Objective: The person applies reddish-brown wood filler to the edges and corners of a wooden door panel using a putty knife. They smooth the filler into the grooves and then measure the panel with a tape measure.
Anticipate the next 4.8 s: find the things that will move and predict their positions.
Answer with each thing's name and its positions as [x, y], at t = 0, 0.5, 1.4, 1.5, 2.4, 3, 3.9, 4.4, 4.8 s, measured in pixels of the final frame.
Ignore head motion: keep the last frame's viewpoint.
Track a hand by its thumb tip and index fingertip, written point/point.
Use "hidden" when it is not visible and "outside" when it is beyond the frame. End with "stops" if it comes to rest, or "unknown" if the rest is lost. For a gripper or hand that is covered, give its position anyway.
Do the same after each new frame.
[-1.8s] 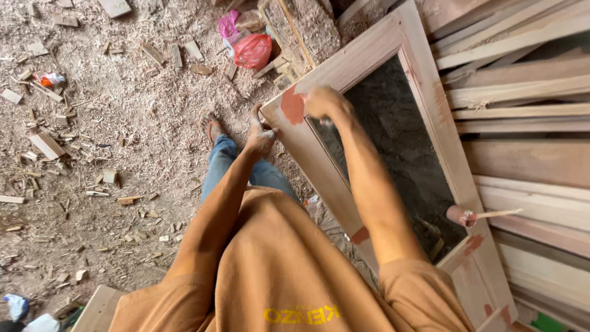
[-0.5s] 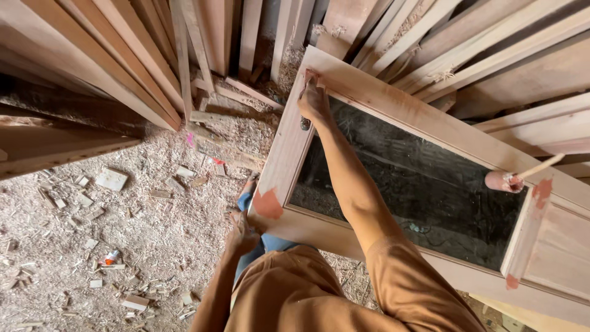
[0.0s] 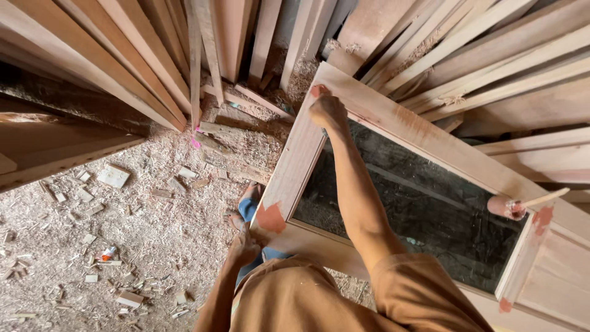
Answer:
putty knife: [322, 107] [320, 105] [329, 117] [329, 128] [350, 103] [342, 101] [341, 248] [340, 254] [347, 240]
left hand: [261, 242]/[252, 223] [263, 243]/[250, 221] [257, 241]/[248, 225] [256, 241]/[247, 225] [253, 240]/[243, 218] [249, 241]/[239, 220] [244, 219]/[231, 198] [241, 223]/[231, 209] [199, 278]/[188, 274]
right hand: [318, 106]/[322, 93] [323, 105]/[319, 102] [323, 112]/[326, 115] [325, 114]/[327, 119] [340, 101]/[341, 108] [328, 103]/[333, 107] [349, 237]/[332, 245] [345, 246]/[330, 252] [348, 235]/[338, 239]

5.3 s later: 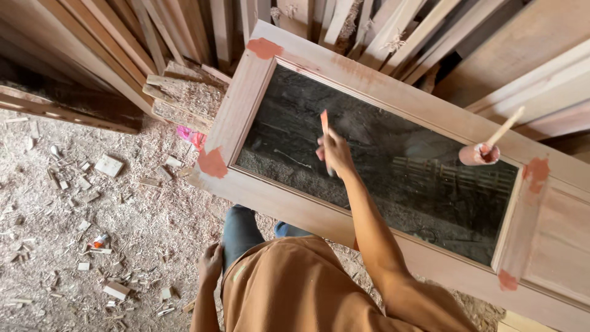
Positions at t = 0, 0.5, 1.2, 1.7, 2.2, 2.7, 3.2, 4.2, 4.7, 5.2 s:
putty knife: [327, 140] [282, 91] [333, 72] [351, 69] [375, 170] [517, 195] [488, 124] [456, 99] [454, 93] [414, 135]
cup of wood filler with stirring stick: [479, 154] [479, 154] [479, 154] [479, 154] [479, 154] [479, 154] [491, 140] [478, 102] [458, 113] [424, 162]
left hand: [221, 242]/[220, 241] [221, 270]/[221, 271] [219, 254]/[217, 252] [218, 256]/[217, 255] [226, 245]/[223, 245] [252, 206]/[250, 202] [259, 240]/[257, 239] [287, 262]/[283, 260] [295, 281]/[292, 280] [304, 282]/[298, 275]
right hand: [325, 134]/[320, 134] [275, 85]/[285, 70] [335, 80]/[328, 75] [353, 68]/[334, 67] [377, 162]/[370, 169] [502, 196]/[505, 203] [483, 127]/[504, 106] [454, 104]/[480, 79] [440, 96]/[494, 84] [411, 145]/[451, 118]

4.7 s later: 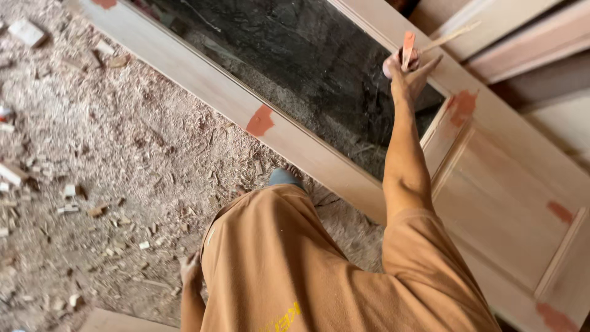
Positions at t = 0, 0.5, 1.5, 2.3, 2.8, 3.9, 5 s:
putty knife: [407, 57] [356, 92] [239, 280] outside [418, 291] [407, 304] [409, 273]
cup of wood filler with stirring stick: [400, 64] [355, 99] [229, 264] [332, 303] [374, 301] [366, 262] [364, 262]
left hand: [202, 238]/[200, 239] [213, 242]/[210, 235] [228, 274]/[230, 245] [330, 321]/[336, 311] [377, 315]/[385, 288] [370, 273]/[375, 256] [370, 275]/[369, 251]
right hand: [392, 59]/[446, 52] [351, 101]/[396, 77] [230, 289]/[252, 254] outside [415, 290]/[419, 281] [408, 293]/[407, 290] [413, 264]/[409, 259]

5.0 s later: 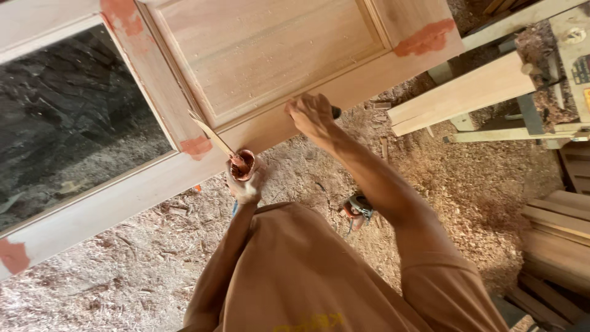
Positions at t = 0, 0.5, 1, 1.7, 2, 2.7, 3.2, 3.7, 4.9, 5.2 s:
putty knife: [310, 110] [331, 129] [320, 146] [294, 142] [288, 140] [322, 163] [303, 162] [291, 162] [314, 159] [294, 158]
cup of wood filler with stirring stick: [244, 166] [241, 168] [236, 179] [250, 182] [248, 186] [244, 183] [249, 183] [237, 179] [230, 180] [234, 184]
left hand: [257, 168]/[242, 153] [257, 170]/[240, 153] [253, 180]/[236, 167] [262, 196]/[254, 168] [259, 200]/[263, 190] [252, 200]/[251, 170] [255, 199]/[255, 171] [245, 194]/[242, 164] [240, 194]/[231, 166] [244, 197]/[235, 166]
right hand: [300, 101]/[297, 103] [321, 124]/[315, 119] [320, 146]/[314, 143] [305, 131]/[298, 133] [296, 130]/[292, 135] [321, 162]/[319, 154] [302, 158]/[296, 154] [290, 159]/[291, 149] [323, 153]/[310, 154] [293, 158]/[295, 148]

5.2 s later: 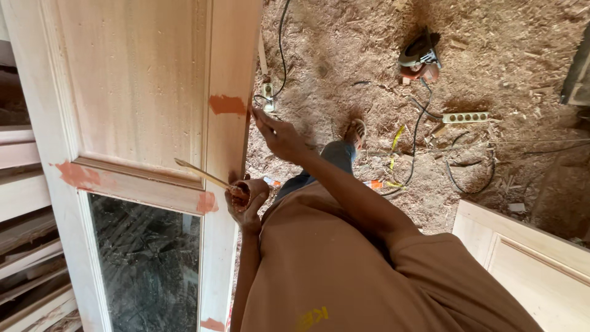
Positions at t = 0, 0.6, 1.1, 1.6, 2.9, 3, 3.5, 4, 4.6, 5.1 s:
putty knife: [262, 121] [267, 160] [240, 207] [247, 208] [301, 105] [292, 115] [280, 122] [273, 103] [273, 98] [256, 139]
cup of wood filler with stirring stick: [245, 193] [234, 191] [224, 210] [226, 209] [254, 188] [257, 184] [251, 184] [239, 180] [237, 177] [215, 188]
left hand: [261, 195]/[234, 178] [255, 188]/[224, 176] [239, 191]/[198, 202] [231, 190]/[201, 203] [274, 184]/[252, 173] [275, 183]/[252, 172] [267, 181]/[244, 171] [257, 176]/[232, 167] [251, 175]/[229, 164] [230, 180]/[204, 174]
right hand: [259, 125]/[253, 110] [278, 169]/[270, 162] [245, 213]/[263, 206] [248, 214]/[260, 211] [298, 111]/[294, 110] [285, 117]/[283, 115] [275, 123]/[268, 110] [273, 108]/[270, 91] [269, 103]/[268, 86] [251, 138]/[241, 126]

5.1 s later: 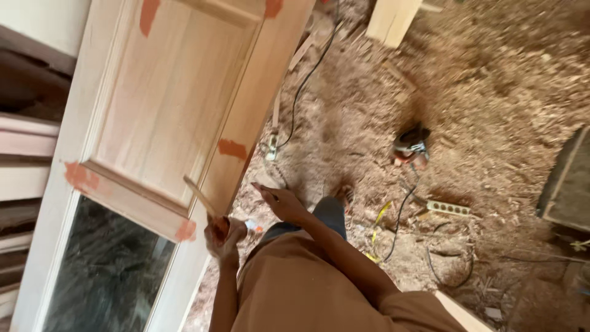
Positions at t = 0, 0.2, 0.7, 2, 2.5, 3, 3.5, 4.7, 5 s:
putty knife: [267, 194] [297, 189] [320, 195] outside outside outside outside outside outside
cup of wood filler with stirring stick: [225, 230] [208, 243] [284, 198] [428, 23] outside outside outside outside outside
left hand: [239, 225]/[219, 216] [228, 239]/[198, 229] [302, 210]/[286, 189] [416, 37]/[422, 25] outside outside outside unknown
right hand: [263, 192]/[258, 181] [298, 202]/[293, 193] [323, 209]/[331, 199] outside outside outside outside outside outside

